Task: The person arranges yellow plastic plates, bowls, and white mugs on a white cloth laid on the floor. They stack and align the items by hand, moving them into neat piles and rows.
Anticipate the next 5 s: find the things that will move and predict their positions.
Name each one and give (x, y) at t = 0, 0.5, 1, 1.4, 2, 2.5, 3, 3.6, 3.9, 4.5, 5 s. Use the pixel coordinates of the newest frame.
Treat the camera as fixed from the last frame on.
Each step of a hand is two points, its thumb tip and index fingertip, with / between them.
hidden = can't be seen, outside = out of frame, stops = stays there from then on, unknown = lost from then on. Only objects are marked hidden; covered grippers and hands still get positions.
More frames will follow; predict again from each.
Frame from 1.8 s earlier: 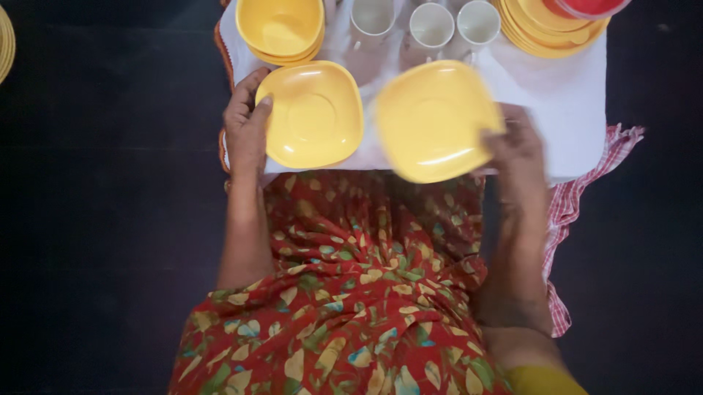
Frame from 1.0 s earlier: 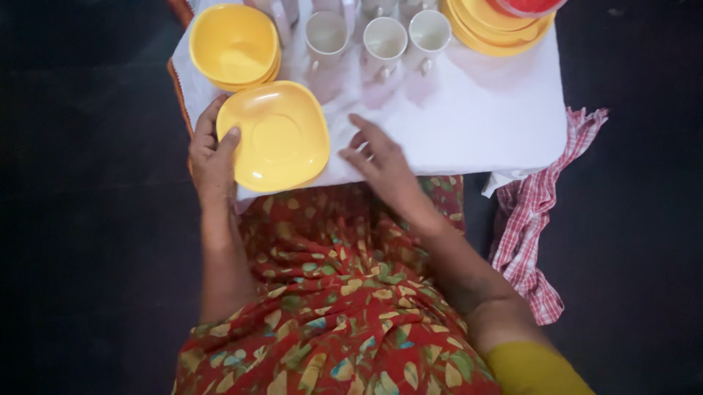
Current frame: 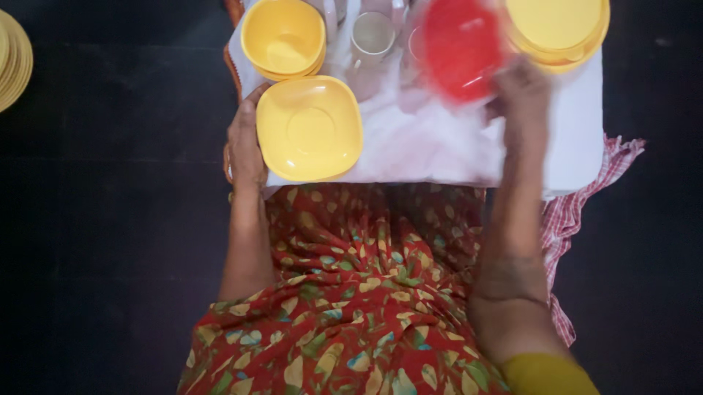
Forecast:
red scalloped bowl: (461, 46) (316, 123) stops
round yellow lid: (554, 15) (554, 15) (556, 20) (555, 20) (584, 48) (551, 141) (540, 141) stops
round yellow lid with tabs: hidden hidden hidden hidden (560, 23) (560, 23) (560, 23) (576, 11) (574, 26) (552, 132) (542, 136)
right hand: (495, 71)/(498, 72) (358, 124)/(360, 106) (545, 60)/(551, 38) (547, 55)/(547, 51) (580, 99)/(570, 108) (531, 191)/(526, 185) (548, 82)/(554, 55) (604, 44)/(603, 26) (599, 54)/(621, 41) (587, 164)/(597, 155) (588, 161)/(597, 157)

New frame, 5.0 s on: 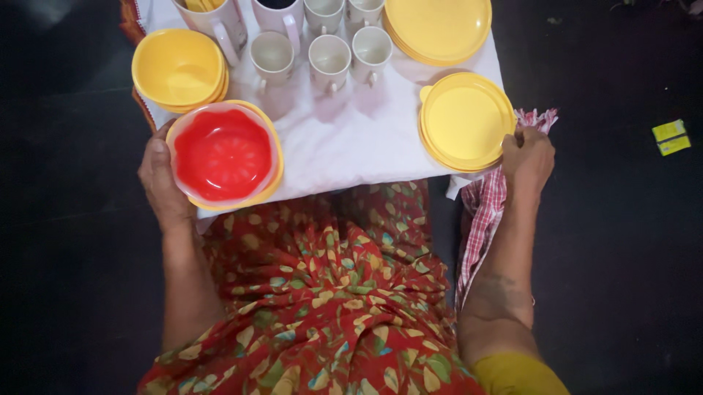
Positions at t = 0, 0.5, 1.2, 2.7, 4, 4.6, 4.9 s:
stack of round yellow plates: (437, 15) (437, 15) (437, 11) (440, 15) (468, 13) (368, 222) (361, 221)
left hand: (155, 141)/(176, 122) (156, 139)/(177, 120) (158, 137)/(177, 120) (156, 142)/(174, 122) (169, 156)/(145, 131) (321, 218)/(334, 189) (328, 219)/(332, 193)
right hand: (511, 136)/(518, 131) (488, 37)/(495, 43) (475, 34)/(499, 27) (491, 30)/(497, 30) (509, 42)/(502, 34) (425, 181)/(419, 159) (419, 174)/(423, 157)

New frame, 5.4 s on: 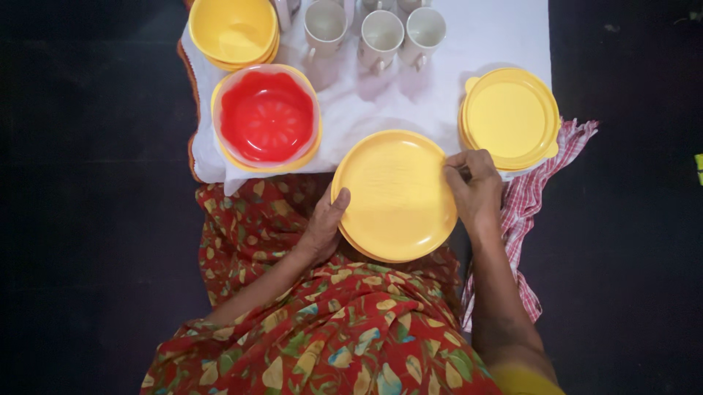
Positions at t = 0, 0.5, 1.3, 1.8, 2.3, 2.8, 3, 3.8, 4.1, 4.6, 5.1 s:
stack of round yellow plates: (395, 195) (401, 162) (401, 148) stops
small white cup: (415, 1) (415, 1) outside outside outside outside outside outside stops
small white cup: (378, 2) (378, 2) (378, 2) (378, 2) (378, 2) (378, 2) (378, 2) outside outside outside outside
left hand: (345, 190)/(359, 172) (360, 164)/(354, 139) (356, 149)/(346, 103) stops
right hand: (447, 168)/(451, 163) (454, 136)/(455, 117) (440, 9)/outside outside outside (522, 7)/outside (531, 4)/outside outside outside (475, 4)/outside outside

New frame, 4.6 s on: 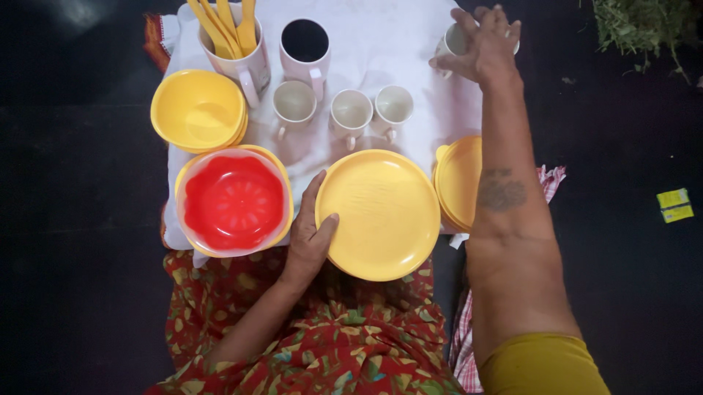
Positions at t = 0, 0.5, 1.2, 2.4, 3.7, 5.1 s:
small white cup: (393, 109) (393, 109) (391, 107) (422, 45) stops
small white cup: (350, 113) (350, 113) (350, 113) (350, 113) (496, 96) (501, 96)
small white cup: (293, 105) (293, 105) (293, 105) (293, 105) (293, 105) (448, 83)
right hand: (438, 66)/(458, 15) (439, 61)/(462, 14) (391, 132)/(378, 84) (355, 103)/(359, 56) (482, 103)/(517, 73) (453, 103)/(455, 95)

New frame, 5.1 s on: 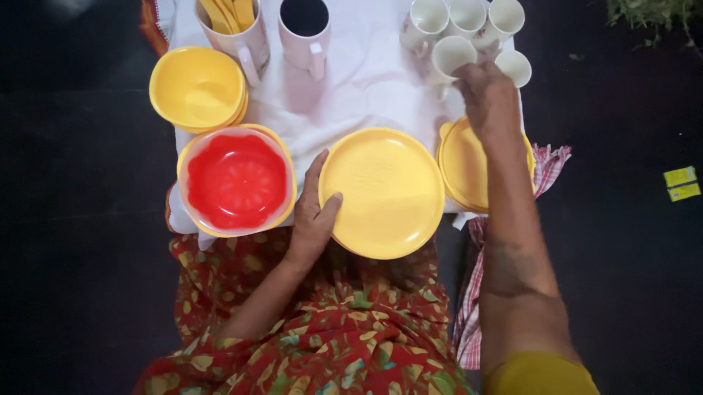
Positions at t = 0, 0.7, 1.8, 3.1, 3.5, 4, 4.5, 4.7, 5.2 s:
small white cup: (451, 61) (467, 64) (462, 67) stops
white mug with black interior: (304, 29) (304, 29) (302, 28) (379, 28) stops
left hand: (338, 197)/(323, 153) (339, 197)/(323, 153) (338, 198)/(323, 155) (336, 198)/(321, 153) (332, 183)/(323, 153) (332, 186)/(323, 153) (340, 192)/(327, 153) stops
right hand: (457, 83)/(459, 74) (472, 81)/(474, 76) (296, 60)/(306, 28) (414, 142)/(420, 125) (415, 146)/(420, 141) (419, 149)/(427, 144) (412, 141)/(420, 137) (403, 141)/(413, 133) (382, 56)/(395, 20)

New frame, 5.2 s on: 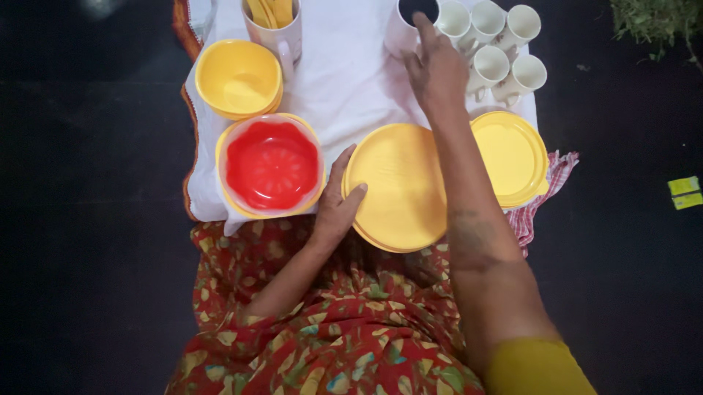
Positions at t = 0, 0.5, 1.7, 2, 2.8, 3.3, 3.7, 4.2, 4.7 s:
white mug with black interior: (412, 24) (444, 56) (440, 70) stops
white mug of yellow spoons: (274, 26) (274, 26) (270, 28) (314, 32) (403, 28) stops
nested yellow bowls: (237, 77) (237, 77) (237, 77) (237, 77) (237, 77) (237, 77) (237, 80) (237, 66) (271, 11)
right hand: (407, 54)/(421, 19) (433, 78)/(446, 80) (296, 48)/(291, 25) (335, 48)/(337, 28) (432, 39)/(431, 20) (347, 79)/(349, 71) (269, 69)/(284, 63) (278, 54)/(285, 57) (306, 4)/(303, 3)

